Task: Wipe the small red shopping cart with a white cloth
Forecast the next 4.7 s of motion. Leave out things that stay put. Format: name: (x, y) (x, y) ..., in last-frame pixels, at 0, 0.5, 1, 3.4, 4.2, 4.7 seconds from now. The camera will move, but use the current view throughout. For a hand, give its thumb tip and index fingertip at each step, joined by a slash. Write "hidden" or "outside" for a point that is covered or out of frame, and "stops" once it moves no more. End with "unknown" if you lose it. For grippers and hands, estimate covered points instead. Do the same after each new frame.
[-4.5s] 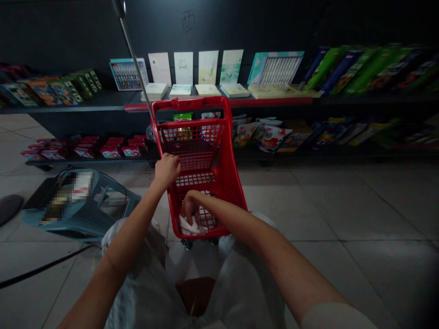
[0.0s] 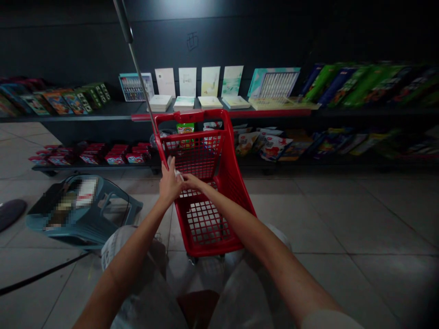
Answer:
small red shopping cart: (204, 185) (204, 185) (205, 184) (200, 176) (197, 172) (195, 174)
white cloth: (179, 176) (183, 189) (186, 214) (220, 179) (213, 156) (216, 187)
left hand: (179, 176)/(174, 157) (178, 174)/(173, 158) (175, 175)/(173, 158) (192, 182)/(192, 183) (195, 185)/(196, 186) (188, 183)/(187, 183)
right hand: (176, 183)/(177, 182) (177, 184)/(179, 187) (185, 218)/(186, 215) (219, 194)/(216, 191) (212, 165)/(213, 164) (218, 193)/(213, 190)

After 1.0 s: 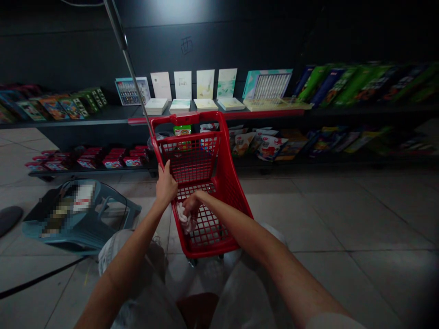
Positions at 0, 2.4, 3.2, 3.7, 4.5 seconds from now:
small red shopping cart: (202, 186) (197, 177) (194, 174) stops
white cloth: (185, 217) (217, 180) (210, 158) (213, 188) (214, 217)
left hand: (172, 178)/(169, 160) (189, 184)/(190, 185) (192, 187)/(193, 188) (185, 185)/(185, 185) (185, 181)/(183, 184)
right hand: (183, 220)/(184, 217) (216, 195)/(214, 192) (209, 167)/(210, 165) (215, 194)/(210, 191) (212, 217)/(210, 213)

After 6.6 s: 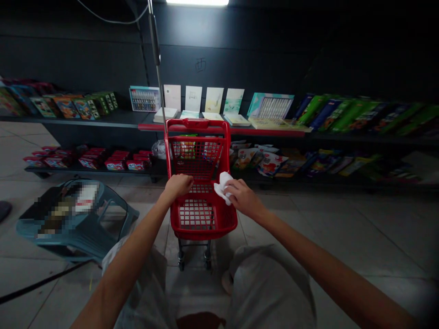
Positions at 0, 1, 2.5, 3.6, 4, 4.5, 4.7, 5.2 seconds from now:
small red shopping cart: (200, 181) (200, 179) (210, 172) (211, 170) (216, 169) (225, 168) (225, 168) (222, 166)
white cloth: (224, 187) (224, 202) (218, 187) (205, 184) (228, 171) (257, 161) (261, 162) (250, 172)
left hand: (193, 182)/(190, 184) (221, 234)/(211, 231) (189, 201)/(182, 208) (186, 199)/(178, 201) (179, 189)/(172, 193) (183, 183)/(178, 188) (184, 184)/(179, 188) (183, 180)/(182, 181)
right hand: (230, 193)/(224, 193) (230, 210)/(224, 213) (221, 190)/(215, 189) (209, 184)/(204, 181) (231, 176)/(225, 170) (259, 170)/(254, 163) (261, 172)/(257, 165) (244, 179)/(258, 171)

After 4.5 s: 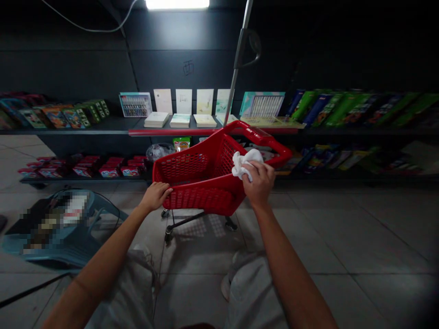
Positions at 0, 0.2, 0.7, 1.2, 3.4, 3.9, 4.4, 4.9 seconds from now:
white cloth: (245, 164) (248, 164) (241, 175) hidden (214, 197) (199, 200) (205, 202) (211, 204)
left hand: (172, 190)/(167, 195) (172, 190)/(168, 195) (172, 186)/(172, 187) (171, 185)/(172, 188) (176, 183)/(174, 183) stops
right hand: (247, 173)/(242, 165) (249, 175)/(245, 168) (234, 182)/(248, 173) unknown

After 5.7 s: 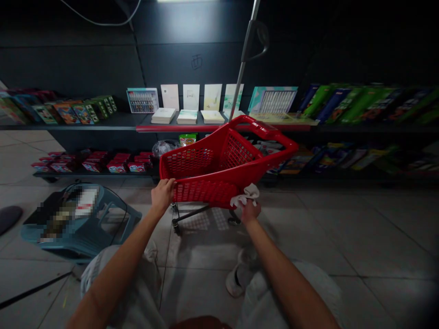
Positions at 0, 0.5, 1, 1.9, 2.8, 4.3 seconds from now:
small red shopping cart: (219, 166) (216, 166) (215, 167) (207, 172) (180, 177) (180, 173)
white cloth: (246, 196) (256, 159) (250, 163) (226, 184) (174, 194) hidden
left hand: (175, 183)/(175, 181) (171, 182)/(172, 182) (170, 181)/(172, 178) (181, 193)/(174, 173) (163, 185)/(154, 178) (181, 192)/(181, 180)
right hand: (249, 195)/(251, 196) (258, 170)/(260, 163) (256, 153)/(259, 152) (231, 171)/(233, 171) (180, 190)/(169, 188) unknown

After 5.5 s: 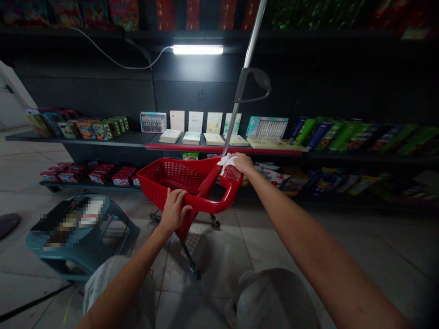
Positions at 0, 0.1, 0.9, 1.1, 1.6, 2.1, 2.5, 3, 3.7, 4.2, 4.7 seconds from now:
small red shopping cart: (188, 186) (187, 186) (193, 186) (194, 186) (196, 188) (194, 188) (195, 191) (193, 191) (191, 196) (194, 198) (198, 194)
white cloth: (227, 163) (226, 164) (231, 168) (232, 168) (231, 167) (231, 169) (228, 175) (229, 178) (214, 187) (231, 186) (232, 187)
left hand: (188, 204)/(188, 193) (188, 204)/(187, 193) (185, 199)/(185, 188) (183, 199)/(184, 189) (210, 198)/(211, 193) (212, 196)/(203, 207) (201, 201)/(189, 213) (189, 205)/(175, 214) (170, 205)/(158, 214) (168, 206)/(169, 213) (211, 208)/(194, 199)
right hand: (234, 159)/(230, 158) (234, 161)/(229, 160) (236, 168)/(230, 164) (235, 168)/(229, 164) (235, 169)/(230, 164) (235, 172)/(229, 166) (233, 179)/(227, 173) (237, 177)/(231, 173) (221, 190)/(217, 186) (237, 187)/(235, 185) (240, 184)/(238, 185)

